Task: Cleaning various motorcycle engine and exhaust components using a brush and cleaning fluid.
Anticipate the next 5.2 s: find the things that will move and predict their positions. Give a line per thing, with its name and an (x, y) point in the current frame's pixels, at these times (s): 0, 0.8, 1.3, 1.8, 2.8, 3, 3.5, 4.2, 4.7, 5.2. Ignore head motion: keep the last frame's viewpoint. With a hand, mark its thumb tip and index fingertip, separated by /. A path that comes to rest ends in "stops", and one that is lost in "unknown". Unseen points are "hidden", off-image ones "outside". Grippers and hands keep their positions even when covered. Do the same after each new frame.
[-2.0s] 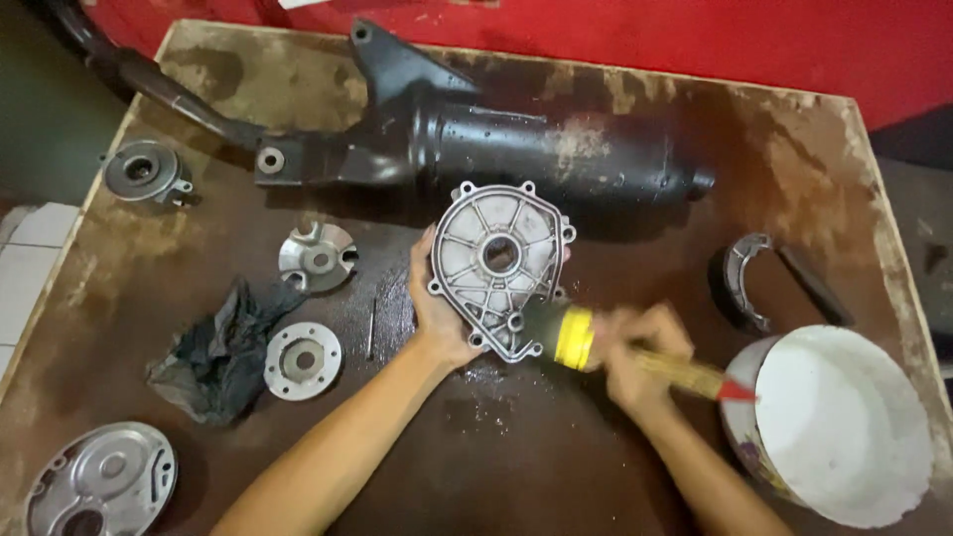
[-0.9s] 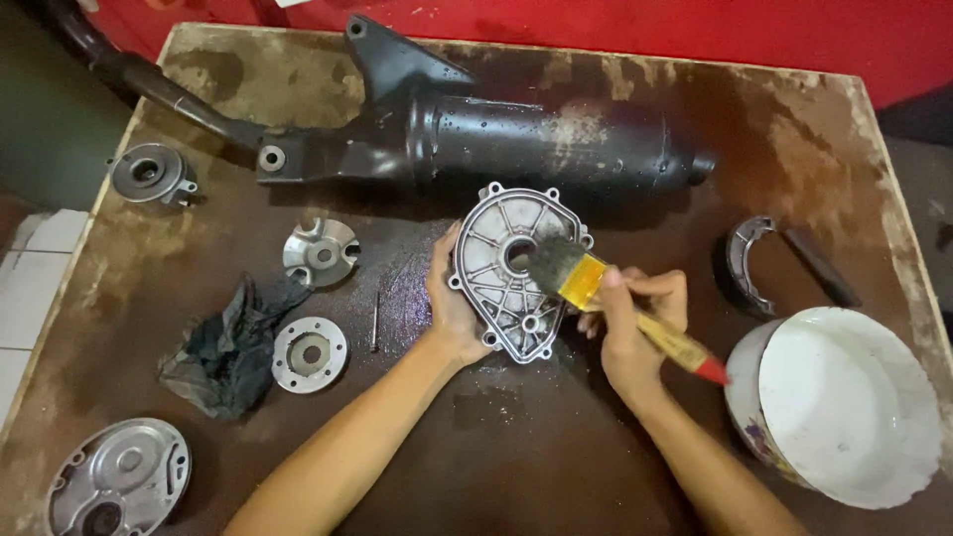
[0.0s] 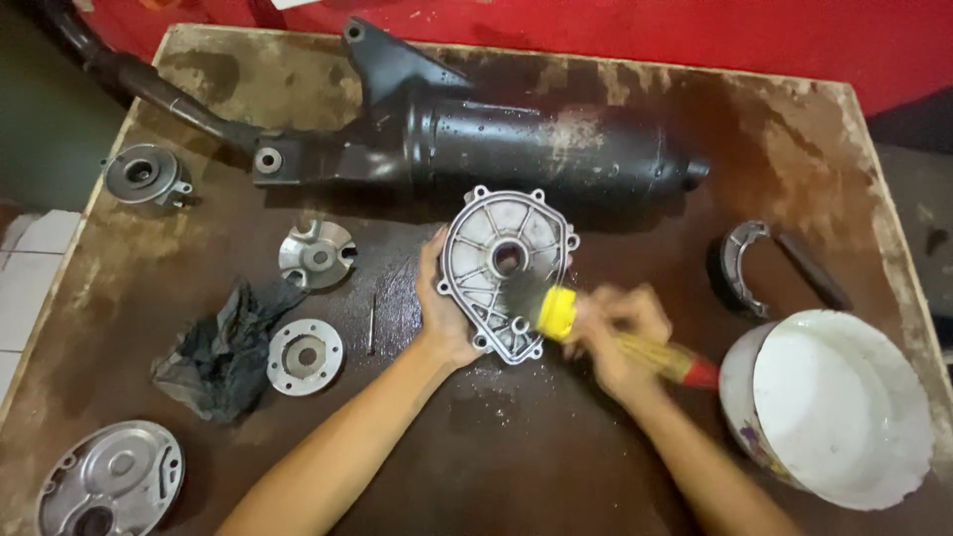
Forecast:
yellow paintbrush with red tip: (603, 331) (631, 314) (629, 323) (627, 317) (637, 308) (612, 332) (615, 331) (622, 333) (618, 335) (619, 342)
right hand: (584, 311)/(608, 314) (614, 282)/(630, 294) (611, 289)/(628, 300) (608, 284)/(621, 294) (617, 277)/(633, 283) (590, 305)/(611, 314) (592, 308)/(614, 318) (594, 309)/(613, 311) (592, 310)/(613, 314) (593, 318)/(613, 325)

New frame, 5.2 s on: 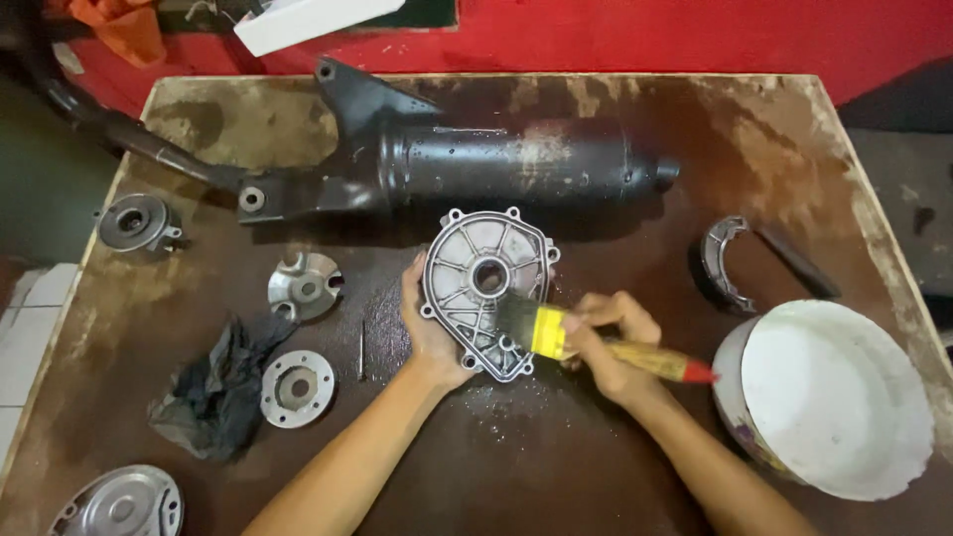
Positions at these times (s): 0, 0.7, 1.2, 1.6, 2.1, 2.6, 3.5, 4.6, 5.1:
ribbed silver gearbox cover: (487, 292) (487, 282) (484, 285) (494, 289) (500, 290) (491, 287) (491, 285) (519, 304) (508, 289)
yellow paintbrush with red tip: (599, 344) (602, 342) (585, 339) (596, 321) (578, 336) (607, 328) (621, 340) (672, 362) (560, 328)
left hand: (421, 252)/(486, 237) (417, 246)/(476, 233) (415, 246)/(479, 236) (427, 250)/(493, 240) (432, 251)/(500, 244) (424, 251)/(484, 238) (423, 249)/(481, 236) (416, 256)/(535, 265) (420, 244)/(534, 257)
right hand: (572, 323)/(592, 328) (579, 317)/(600, 324) (562, 312)/(582, 320) (572, 293)/(591, 298) (553, 309)/(564, 314) (579, 305)/(593, 311) (577, 311)/(600, 322) (621, 326)/(644, 333) (530, 283)/(552, 289)

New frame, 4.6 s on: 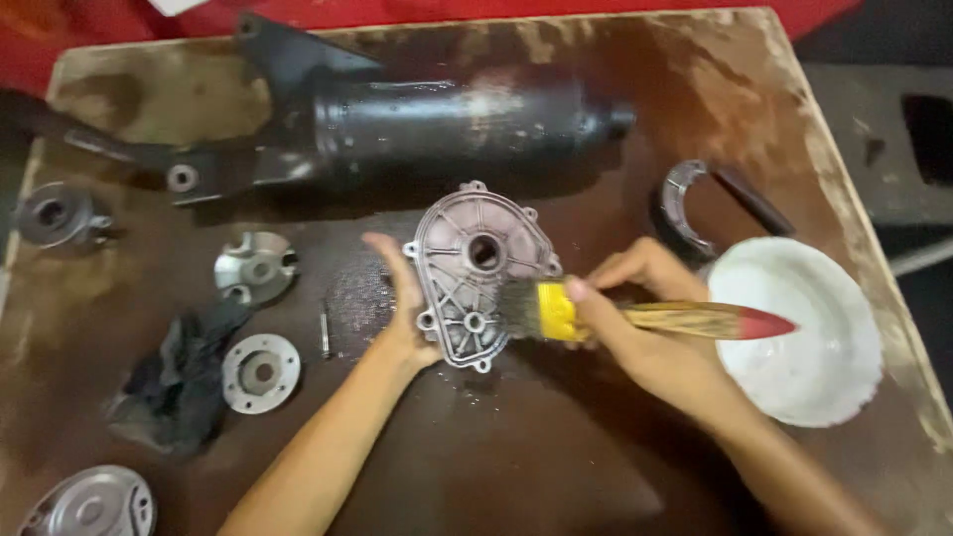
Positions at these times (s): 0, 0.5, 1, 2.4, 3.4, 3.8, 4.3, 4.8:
ribbed silver gearbox cover: (479, 272) (466, 257) (467, 250) (450, 243) (455, 245) (448, 242) (473, 251) (486, 258)
yellow paintbrush with red tip: (628, 316) (516, 292) (535, 283) (577, 264) (570, 271) (548, 280) (543, 284) (562, 255)
left hand: (366, 230)/(494, 231) (369, 218)/(491, 223) (384, 223)/(484, 217) (378, 231)/(440, 210) (386, 235)/(437, 215) (380, 231)/(436, 215) (403, 238)/(453, 226) (425, 246)/(465, 242)
right hand: (577, 285)/(600, 290) (483, 249)/(506, 254) (504, 248)/(530, 247) (546, 236)/(567, 254) (537, 241)/(558, 249) (533, 246)/(555, 252) (515, 258)/(533, 258) (533, 237)/(554, 240)

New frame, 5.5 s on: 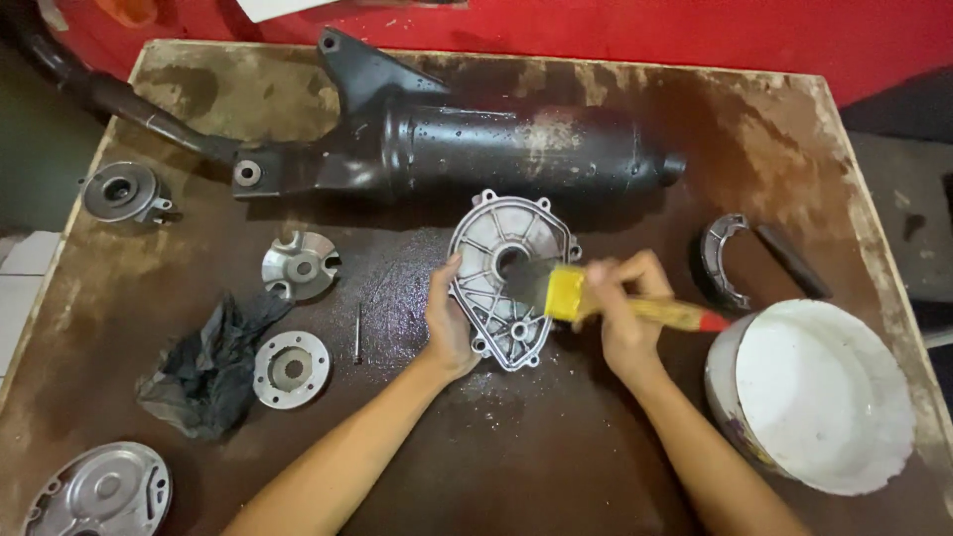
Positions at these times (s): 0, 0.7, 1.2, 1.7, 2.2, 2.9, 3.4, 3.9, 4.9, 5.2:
ribbed silver gearbox cover: (511, 278) (495, 273) (493, 268) (493, 268) (496, 267) (501, 271) (496, 270) stops
yellow paintbrush with red tip: (610, 302) (611, 316) (607, 323) (603, 320) (603, 307) (623, 289) (616, 299) (601, 313) (605, 304) (596, 318)
left hand: (454, 258)/(500, 251) (438, 255)/(482, 243) (431, 248)/(476, 235) (432, 248)/(478, 237) (433, 251)/(479, 238) (442, 254)/(486, 240) (441, 252)/(487, 238) (439, 253)/(484, 243) (435, 253)/(481, 239) (434, 253)/(477, 240)

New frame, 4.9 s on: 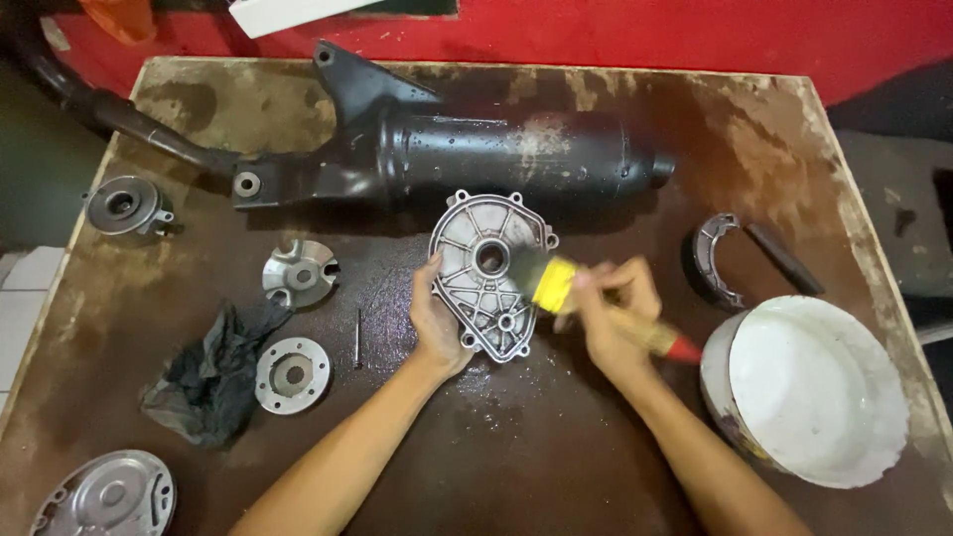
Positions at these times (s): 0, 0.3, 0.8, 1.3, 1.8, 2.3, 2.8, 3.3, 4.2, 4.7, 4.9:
ribbed silver gearbox cover: (490, 274) (488, 275) (493, 274) (495, 275) (481, 268) (494, 274) (496, 274) (504, 277) (516, 286) stops
yellow paintbrush with red tip: (599, 305) (590, 319) (597, 310) (603, 297) (615, 317) (620, 313) (624, 299) (603, 295) (572, 295) (580, 303) (592, 289)
left hand: (432, 258)/(477, 244) (431, 259)/(473, 245) (433, 260)/(475, 243) (434, 258)/(477, 246) (423, 259)/(469, 241) (436, 260)/(482, 244) (436, 259)/(482, 245) (441, 271)/(496, 262) (460, 265)/(510, 258) (452, 261)/(504, 250) (450, 258)/(501, 245)
right hand: (588, 273)/(608, 280) (579, 286)/(600, 293) (586, 279)/(604, 291) (585, 271)/(602, 275) (590, 280)/(593, 290) (597, 276)/(602, 293) (606, 265)/(606, 283) (570, 272)/(573, 279) (534, 265)/(541, 255) (538, 279)/(545, 269) (538, 279)/(543, 274)

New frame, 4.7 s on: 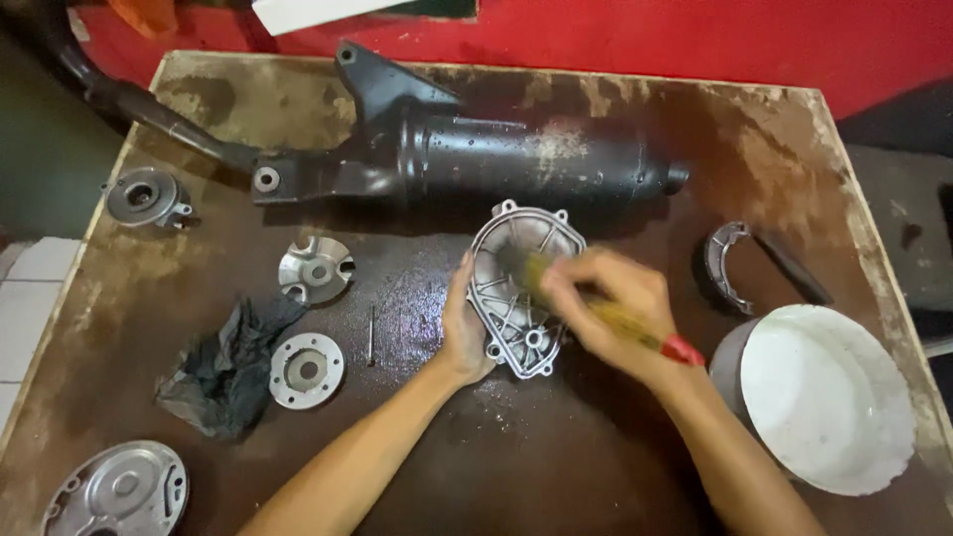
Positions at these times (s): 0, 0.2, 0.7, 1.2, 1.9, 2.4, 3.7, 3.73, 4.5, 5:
ribbed silver gearbox cover: (524, 287) (525, 287) (524, 289) (521, 284) (505, 278) (509, 279) (514, 281) (515, 285) (517, 282) (524, 286)
yellow paintbrush with red tip: (593, 305) (604, 292) (609, 322) (616, 329) (612, 354) (609, 329) (626, 288) (614, 307) (603, 349) (586, 309)
left hand: (463, 261)/(513, 252) (461, 259)/(510, 247) (459, 258)/(508, 249) (454, 261)/(502, 247) (441, 256)/(494, 236) (443, 257)/(497, 239) (452, 260)/(512, 243) (452, 259)/(512, 241) (446, 263)/(494, 244) (462, 268)/(511, 256)
right hand: (552, 281)/(558, 271) (551, 281)/(555, 276) (551, 311)/(553, 303) (562, 316)/(566, 309) (576, 317)/(582, 314) (575, 284)/(582, 280) (586, 255)/(596, 248) (586, 256)/(596, 249) (553, 309)/(561, 298) (537, 283)/(542, 273)

